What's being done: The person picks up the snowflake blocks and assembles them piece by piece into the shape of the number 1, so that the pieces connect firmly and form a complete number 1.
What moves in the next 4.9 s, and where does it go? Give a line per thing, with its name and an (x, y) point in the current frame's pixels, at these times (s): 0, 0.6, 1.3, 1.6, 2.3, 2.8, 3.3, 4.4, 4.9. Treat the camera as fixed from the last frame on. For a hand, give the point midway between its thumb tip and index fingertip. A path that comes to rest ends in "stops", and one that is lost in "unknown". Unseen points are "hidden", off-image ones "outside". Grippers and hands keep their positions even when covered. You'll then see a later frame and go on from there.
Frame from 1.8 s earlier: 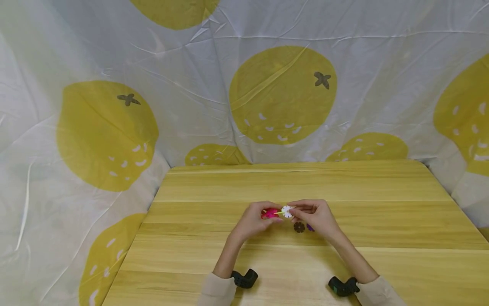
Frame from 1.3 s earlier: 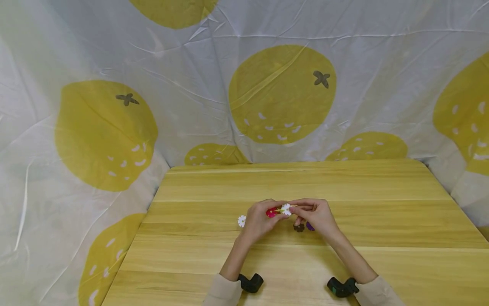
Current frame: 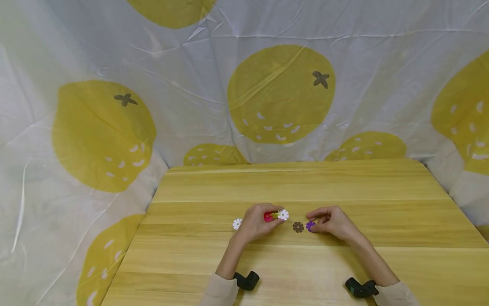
purple snowflake block: (311, 226) (312, 226) (311, 220) (304, 212) (294, 212) (292, 212) stops
right hand: (304, 224) (305, 229) (305, 220) (299, 211) (289, 214) (289, 212) (287, 214) (289, 211) (288, 209)

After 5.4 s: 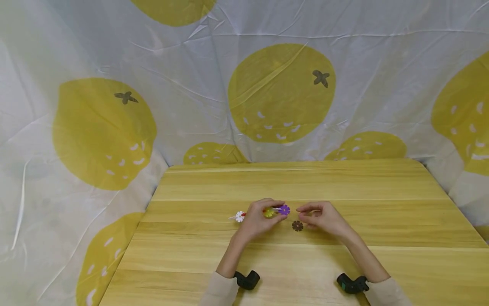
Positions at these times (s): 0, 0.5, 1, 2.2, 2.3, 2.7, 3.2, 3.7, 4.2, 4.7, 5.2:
multicolored chain of snowflake blocks: (268, 213) (267, 214) (268, 215) (268, 214) (267, 214) (267, 213) (267, 213) (266, 212) (270, 208) (279, 213) (283, 212)
purple snowflake block: (284, 210) (283, 212) (284, 213) (284, 213) (283, 213) (283, 212) (283, 212) (283, 210) (292, 203) (291, 190) (287, 184)
brown snowflake block: (297, 225) (297, 225) (300, 224) (292, 212) (291, 212) (290, 213) (290, 212) (292, 209) (300, 203) (296, 184) (288, 177)
left hand: (281, 211) (281, 214) (282, 216) (281, 216) (281, 216) (281, 215) (280, 214) (280, 211) (272, 210) (277, 206) (278, 201)
right hand: (294, 215) (292, 227) (295, 226) (289, 213) (289, 213) (289, 213) (288, 212) (291, 208) (299, 200) (296, 198) (285, 206)

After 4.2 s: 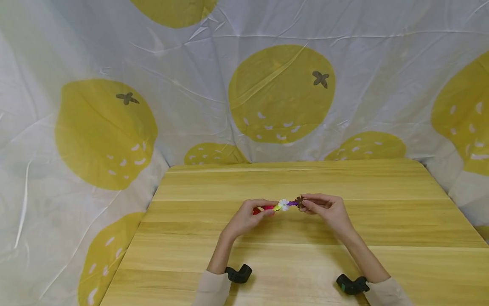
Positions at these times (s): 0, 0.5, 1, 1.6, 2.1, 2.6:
multicolored chain of snowflake blocks: (270, 207) (279, 213) (283, 211) (289, 208) (291, 206) (291, 203)
purple snowflake block: (292, 203) (291, 190) (287, 184) (289, 181) stops
brown snowflake block: (300, 202) (295, 184) (288, 177) stops
left hand: (272, 210) (278, 206) (278, 201) (285, 212) (287, 212) (289, 209)
right hand: (299, 200) (296, 197) (285, 205) (287, 206) (289, 202) (290, 199)

